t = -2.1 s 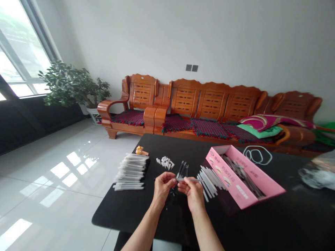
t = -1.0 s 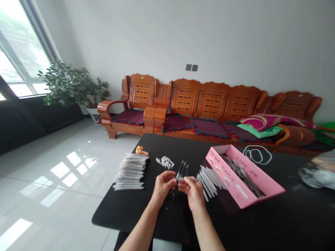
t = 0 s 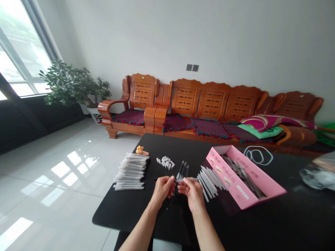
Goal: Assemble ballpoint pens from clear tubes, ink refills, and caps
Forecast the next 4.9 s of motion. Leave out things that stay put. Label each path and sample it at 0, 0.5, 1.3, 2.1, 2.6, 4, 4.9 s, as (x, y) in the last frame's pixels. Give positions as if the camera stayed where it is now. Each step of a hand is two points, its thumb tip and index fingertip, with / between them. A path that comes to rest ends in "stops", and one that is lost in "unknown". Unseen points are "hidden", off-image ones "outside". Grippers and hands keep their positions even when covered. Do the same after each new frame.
translucent pen tube: (187, 180) (187, 180) (184, 188) (186, 178) (184, 179) (187, 178) (188, 180)
left hand: (176, 176)/(175, 185) (177, 179)/(175, 186) (154, 180)/(157, 175) (170, 178)/(170, 177) (171, 179)/(172, 179) (174, 177)/(173, 181) (159, 183)/(162, 181)
right hand: (183, 177)/(185, 180) (183, 178)/(185, 180) (183, 183)/(181, 179) (189, 176)/(187, 175) (186, 177)/(185, 177) (190, 175)/(190, 177) (192, 176)/(191, 178)

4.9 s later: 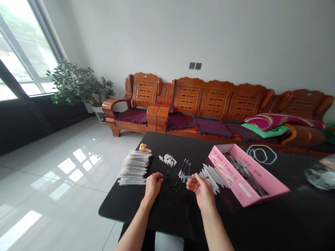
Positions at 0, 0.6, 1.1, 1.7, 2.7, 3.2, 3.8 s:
small white pen cap: hidden hidden hidden (162, 159) (165, 161) (174, 172) (177, 176)
left hand: (161, 180)/(164, 178) (161, 178)/(165, 174) (164, 164)/(165, 160) (166, 164)/(165, 162) (167, 163)/(167, 161) (174, 171)/(173, 171) (179, 174)/(179, 176)

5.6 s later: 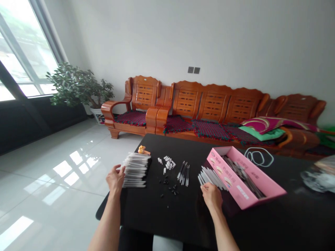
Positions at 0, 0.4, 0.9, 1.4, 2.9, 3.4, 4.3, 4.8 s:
translucent pen tube: hidden (196, 186) (192, 185) (192, 185) (201, 175) (199, 176) (195, 179) (194, 180)
left hand: (125, 166)/(122, 166) (131, 164)/(131, 162) (172, 183)/(176, 184) (178, 175)/(179, 176) (167, 182)/(169, 185) (170, 182)/(171, 186) (177, 185)/(176, 185) (177, 177)/(177, 179)

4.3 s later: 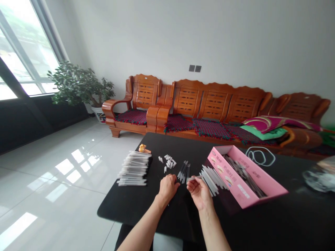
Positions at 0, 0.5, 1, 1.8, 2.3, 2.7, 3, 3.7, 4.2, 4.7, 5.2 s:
left hand: (178, 184)/(176, 183) (178, 176)/(177, 178) (176, 173)/(176, 176) (178, 173)/(178, 176) (179, 173)/(178, 177) (180, 176)/(178, 176) (178, 173)/(178, 178) (178, 173)/(177, 183) (178, 174)/(177, 182) (179, 175)/(177, 182) (180, 178)/(177, 185)
right hand: (194, 178)/(193, 177) (193, 179)/(192, 178) (189, 177)/(189, 176) (187, 174)/(189, 174) stops

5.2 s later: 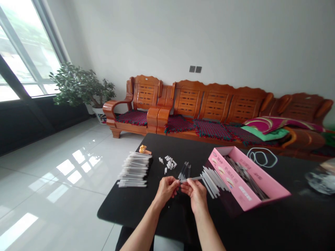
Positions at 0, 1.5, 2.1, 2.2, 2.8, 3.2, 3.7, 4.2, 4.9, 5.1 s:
translucent pen tube: (191, 179) (177, 182) (177, 181) (177, 181) (177, 181) (139, 165) (137, 165) (137, 165) hidden hidden
translucent pen tube: (207, 186) (207, 186) (207, 186) (207, 186) (207, 186) (207, 186) (205, 183) (199, 184) (194, 182) (193, 183)
left hand: (180, 180)/(178, 187) (169, 166)/(168, 166) (172, 167)/(171, 170) (172, 167)/(170, 171) (173, 169)/(171, 172) (131, 158)/(129, 160) (127, 161)/(125, 161) (133, 161)/(131, 159) (184, 177)/(184, 175) (181, 176)/(182, 175)
right hand: (187, 178)/(188, 180) (178, 183)/(174, 180) (177, 183)/(173, 180) (177, 183)/(174, 182) (178, 180)/(175, 185) (188, 181)/(186, 184) (202, 185)/(201, 186) (200, 187)/(201, 193) (193, 184)/(193, 190) (193, 184)/(193, 190)

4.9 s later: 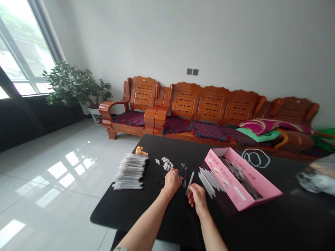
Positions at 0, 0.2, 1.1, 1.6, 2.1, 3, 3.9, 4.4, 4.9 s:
translucent pen tube: (190, 183) (189, 184) (200, 181) (200, 178) (194, 182) (191, 187) (191, 179) stops
thin ink refill: hidden hidden (173, 180) (178, 184) hidden hidden hidden hidden hidden
left hand: (181, 178)/(180, 177) (178, 177)/(179, 176) (170, 182)/(172, 183) (170, 189)/(172, 189) (168, 174)/(170, 172) (164, 178)/(165, 178) (178, 182)/(177, 181) (180, 181)/(177, 181) (180, 182)/(179, 178)
right hand: (189, 185)/(189, 191) (189, 186)/(189, 191) (198, 180)/(199, 181) (198, 176)/(199, 177) (194, 182)/(194, 181) (189, 187)/(188, 186) (187, 177)/(188, 178) stops

